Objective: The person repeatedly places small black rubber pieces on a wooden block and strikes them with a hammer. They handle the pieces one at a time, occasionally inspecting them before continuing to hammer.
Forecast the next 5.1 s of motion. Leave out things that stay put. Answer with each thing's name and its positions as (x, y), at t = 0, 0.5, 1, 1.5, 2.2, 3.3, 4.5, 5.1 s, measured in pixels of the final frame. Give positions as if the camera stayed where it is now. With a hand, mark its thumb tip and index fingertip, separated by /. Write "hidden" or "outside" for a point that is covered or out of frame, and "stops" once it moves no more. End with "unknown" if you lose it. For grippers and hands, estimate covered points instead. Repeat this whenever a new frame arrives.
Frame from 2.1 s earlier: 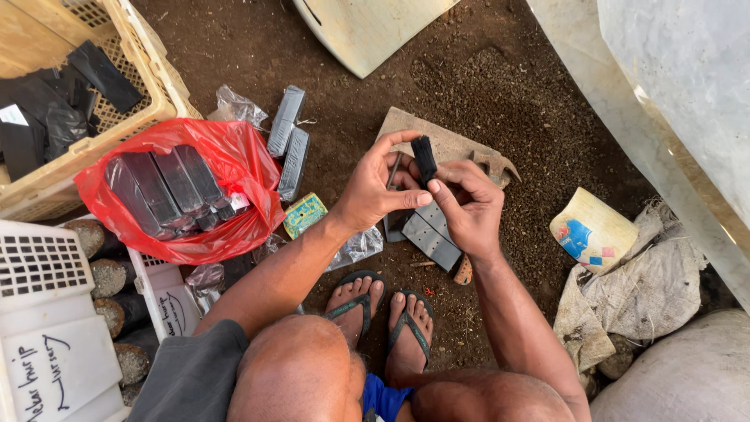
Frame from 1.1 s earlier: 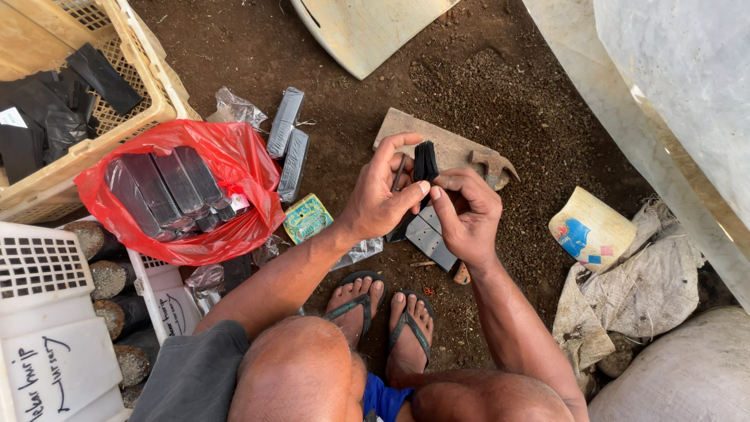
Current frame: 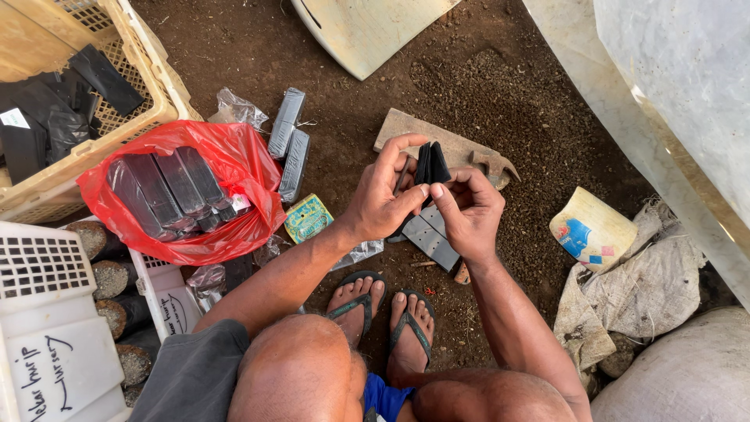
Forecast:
black perforated piece: (425, 164) (424, 165) (422, 168) (412, 171) (401, 157) (434, 165) (432, 179) (411, 131)
left hand: (424, 188)/(424, 139) (422, 186)/(424, 138) (422, 188)/(423, 140) (418, 179)/(412, 131) (397, 169)/(388, 124) (420, 187)/(427, 143) (409, 192)/(409, 163) (367, 110)/(361, 96)
right hand: (437, 186)/(440, 180) (436, 186)/(438, 181) (434, 187)/(436, 186) (443, 183)/(440, 182) (434, 200)/(453, 175) (434, 194)/(440, 185) (463, 177)/(467, 175) (447, 146)/(450, 144)

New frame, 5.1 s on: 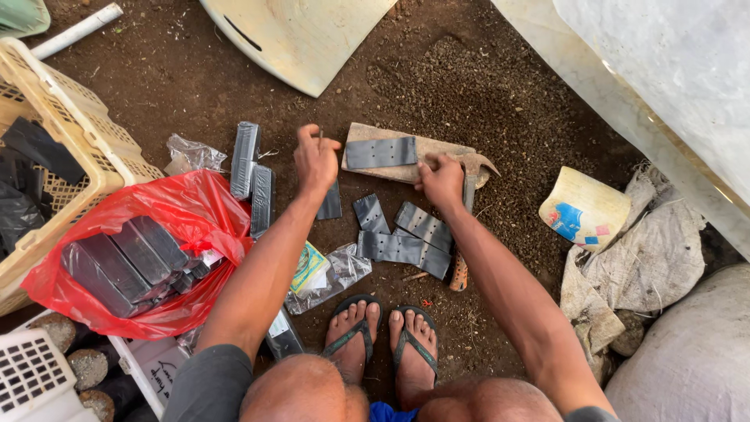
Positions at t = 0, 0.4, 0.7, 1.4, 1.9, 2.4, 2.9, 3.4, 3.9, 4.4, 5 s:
claw hammer with orange handle: (468, 205) (471, 197) (470, 197) (469, 197) (470, 200) (472, 202) (465, 183) (460, 166) (435, 170) (462, 202) (454, 205)
black perforated piece: (381, 152) (389, 147) (388, 147) (384, 147) (381, 147) (381, 148) (379, 148) (382, 150) (379, 150) (375, 165) (383, 248)
thin metal nail punch: (321, 138) (392, 122) (393, 126) (400, 129) (403, 132) (399, 132) (404, 136) (407, 140) (404, 142) (335, 135) hidden
left hand: (330, 142)/(321, 128) (398, 129)/(400, 126) (400, 127)/(401, 122) (405, 135)/(403, 129) (405, 139)/(404, 133) (402, 135)/(402, 133) (401, 141)/(405, 132) (401, 147)/(406, 138) (398, 150)/(404, 140) (339, 137)/(351, 138) (338, 194)/(349, 195)
right hand: (420, 163)/(423, 159) (454, 184)/(451, 186) (465, 192)/(462, 194) (468, 202)/(466, 204) (459, 220)/(459, 220) (462, 218)/(462, 218) (456, 200)/(461, 211) (453, 183)/(462, 187) (445, 188)/(455, 196) (455, 203)/(455, 219) (390, 231)/(397, 235)

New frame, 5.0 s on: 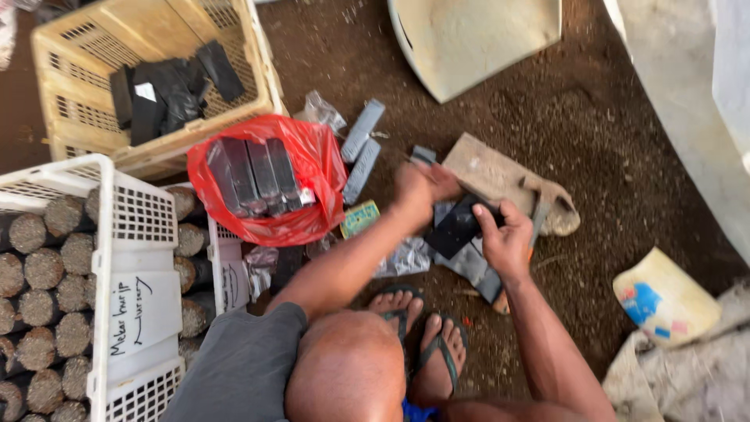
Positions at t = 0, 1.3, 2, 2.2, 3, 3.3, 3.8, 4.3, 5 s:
claw hammer with orange handle: (536, 225) (536, 225) (536, 225) (536, 225) (531, 214) (530, 215) (534, 216) (553, 170) (531, 199)
black perforated piece: (423, 157) (422, 167) (463, 158) (473, 153) (472, 149) (471, 148) (467, 149) (466, 151) (479, 146)
thin metal nail punch: hidden hidden (453, 131) (460, 132) (485, 137) (490, 138) (494, 143) (495, 144) hidden
left hand: (432, 171)/(441, 175) (420, 181)/(403, 168) (453, 154)/(458, 144) (461, 122)/(458, 115) (487, 141)/(491, 134) (490, 143)/(491, 138) (486, 146)/(494, 141) (485, 147)/(493, 142) (475, 134)/(479, 134)
right hand: (475, 209)/(478, 216) (493, 193)/(496, 192) (488, 161)/(487, 161) (502, 162)/(508, 156) (525, 205)/(541, 206) (523, 208)/(543, 210) (522, 211)/(524, 214) (539, 166)/(545, 175) (528, 196)/(526, 210)

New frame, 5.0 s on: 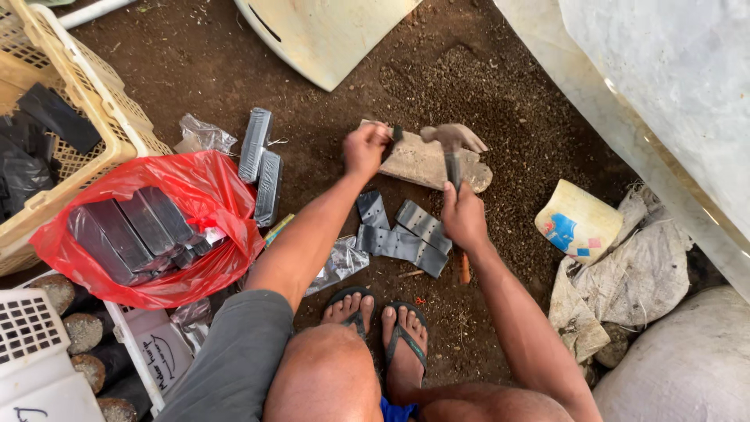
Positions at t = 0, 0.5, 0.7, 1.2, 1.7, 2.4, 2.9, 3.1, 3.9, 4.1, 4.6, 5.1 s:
claw hammer with orange handle: (455, 178) (471, 210) (471, 207) (471, 207) (471, 207) (471, 207) (471, 207) (471, 207) (468, 200) (469, 200) (469, 202) (472, 153)
black perforated piece: (390, 141) (380, 157) (394, 198) (382, 255) (41, 174) hidden hidden hidden hidden hidden hidden hidden
black perforated piece: (389, 243) (389, 243) (389, 243) (389, 243) (389, 243) (393, 232) (400, 186) (388, 153) (384, 139) stops
left hand: (382, 130)/(387, 129) (361, 128)/(373, 125) (385, 166)/(393, 171) (361, 208)/(373, 209) (69, 197)/(99, 198) (381, 232)/(370, 221) (376, 200)/(377, 186) (358, 139)/(352, 131) (399, 125)/(402, 120) (400, 126)/(403, 120) (406, 131)/(408, 125) (403, 135)/(407, 127)
right hand: (448, 184)/(451, 198) (460, 210)/(475, 217) (431, 205)/(440, 196) (399, 237)/(405, 238) (419, 225)/(427, 221) (397, 240)/(407, 229) (417, 186)/(421, 182) (422, 157)/(425, 154) (472, 194)/(469, 198) (474, 197)/(470, 201) (457, 214)/(468, 219) (464, 171)/(471, 178)

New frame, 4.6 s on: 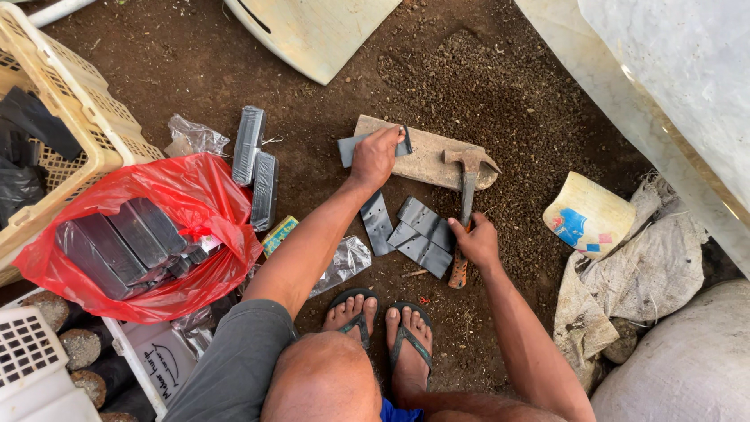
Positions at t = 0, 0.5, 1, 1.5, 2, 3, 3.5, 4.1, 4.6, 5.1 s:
claw hammer with orange handle: (466, 204) (470, 158) (441, 161) (461, 188) (464, 204) stops
black perforated piece: (375, 147) (372, 151) (369, 152) (384, 144) (392, 215) outside hidden hidden hidden hidden
black perforated piece: (377, 225) (377, 225) (377, 225) (377, 225) (377, 225) (377, 225) (379, 230) (384, 217) (380, 160) (380, 150)
thin metal nail punch: (401, 130) (401, 136) (400, 139) (363, 116) hidden hidden hidden hidden hidden (391, 126)
left hand: (399, 137)/(401, 131) (396, 142)/(400, 132) (392, 144)/(399, 134) (375, 127)/(382, 127) (385, 163)/(392, 173) (48, 245)/(106, 239) (355, 225)/(348, 233) (372, 232)/(371, 227) (363, 157)/(357, 139) (393, 134)/(399, 127)
right hand: (454, 220)/(465, 224) (460, 182)/(468, 189) (439, 185)/(451, 190) (450, 201)/(455, 213) (419, 204)/(430, 193) (398, 233)/(410, 226) (373, 239)/(391, 209) (384, 223)/(390, 216) (404, 160)/(409, 164) (406, 153)/(410, 135)

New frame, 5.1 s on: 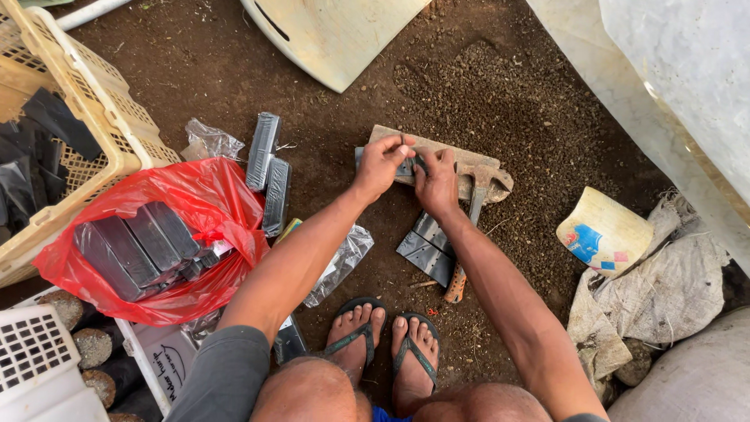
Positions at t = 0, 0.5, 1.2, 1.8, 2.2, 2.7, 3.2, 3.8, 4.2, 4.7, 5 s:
claw hammer with orange handle: (473, 217) (473, 217) (473, 217) (473, 217) (470, 216) (477, 214) (477, 174) (458, 189) (494, 242) (481, 261) (481, 261)
black perforated piece: (390, 165) (391, 160) (390, 159) (389, 160) (388, 164) (390, 168) (390, 167) (386, 170) (408, 193) (417, 294) (382, 255)
thin metal nail punch: (402, 142) (406, 143) (403, 143) (413, 153) (413, 153) (419, 156) (421, 157) (409, 160) (388, 175) (360, 194) hidden
left hand: (404, 150)/(410, 143) (408, 148)/(410, 140) (407, 148)/(408, 144) (410, 154)/(413, 147) (407, 156)/(411, 152) (411, 162)/(418, 152) (410, 164)/(417, 156) (404, 155)/(407, 154) (386, 150)/(403, 149) (369, 188)/(383, 197) (371, 238)/(373, 236)
right hand: (416, 169)/(421, 152) (415, 174)/(421, 151) (419, 171)/(424, 150) (420, 172)/(424, 148) (458, 199)/(478, 193) (464, 219)/(466, 221) (463, 198)/(470, 201) (454, 208)/(459, 219) (482, 235)/(493, 243) (421, 261)/(431, 261) (419, 232)/(415, 230)

